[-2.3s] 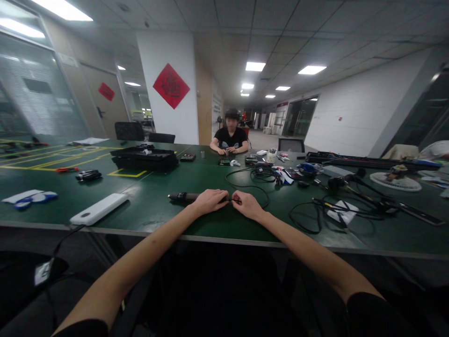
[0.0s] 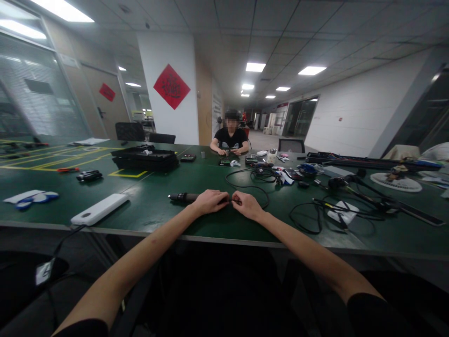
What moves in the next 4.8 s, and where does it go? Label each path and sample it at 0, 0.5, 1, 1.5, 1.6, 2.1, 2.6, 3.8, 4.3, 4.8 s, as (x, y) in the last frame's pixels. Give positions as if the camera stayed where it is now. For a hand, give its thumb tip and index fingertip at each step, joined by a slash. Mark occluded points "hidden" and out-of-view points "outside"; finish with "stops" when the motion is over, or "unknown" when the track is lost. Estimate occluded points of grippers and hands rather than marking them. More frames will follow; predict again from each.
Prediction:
dark electric screwdriver: (199, 198) (198, 198) (198, 197) (199, 198) (198, 198) (198, 198) (198, 198) (143, 188) (169, 188) (191, 190)
black power cable: (260, 189) (259, 189) (260, 189) (260, 188) (260, 188) (260, 189) (260, 188) (212, 185) (212, 185) (250, 185)
left hand: (227, 204)/(228, 200) (227, 204)/(228, 201) (229, 203)/(227, 200) (227, 203)/(228, 200) (228, 204)/(227, 200) (227, 203)/(229, 201) (229, 204)/(227, 200) (177, 183)/(178, 183) (200, 184)/(198, 184) (212, 188)/(216, 186)

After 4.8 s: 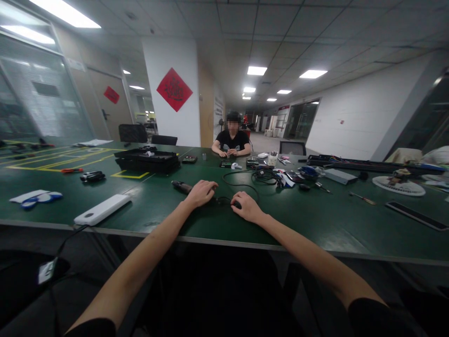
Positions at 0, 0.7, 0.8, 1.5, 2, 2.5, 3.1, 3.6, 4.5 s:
dark electric screwdriver: (192, 191) (199, 197) (200, 198) stops
black power cable: (251, 187) (259, 193) stops
left hand: (213, 190)/(218, 187) (224, 202)/(223, 195) (227, 204)/(227, 196) (229, 204)/(230, 200) (229, 203)/(230, 199) (228, 204)/(230, 200) (229, 204)/(229, 201) (228, 203)/(229, 200) (228, 197)/(229, 196)

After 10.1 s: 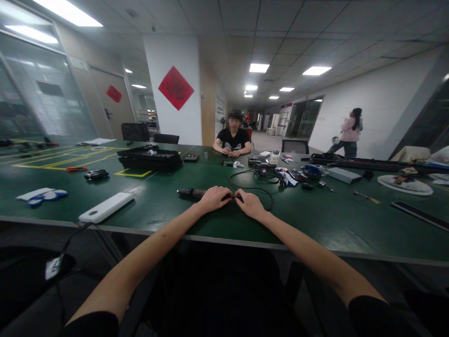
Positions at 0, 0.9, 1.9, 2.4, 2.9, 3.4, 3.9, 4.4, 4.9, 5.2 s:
right hand: (236, 199)/(236, 196) (251, 194)/(242, 188) (237, 204)/(238, 202) (241, 196)/(239, 196) (238, 197)/(236, 196) stops

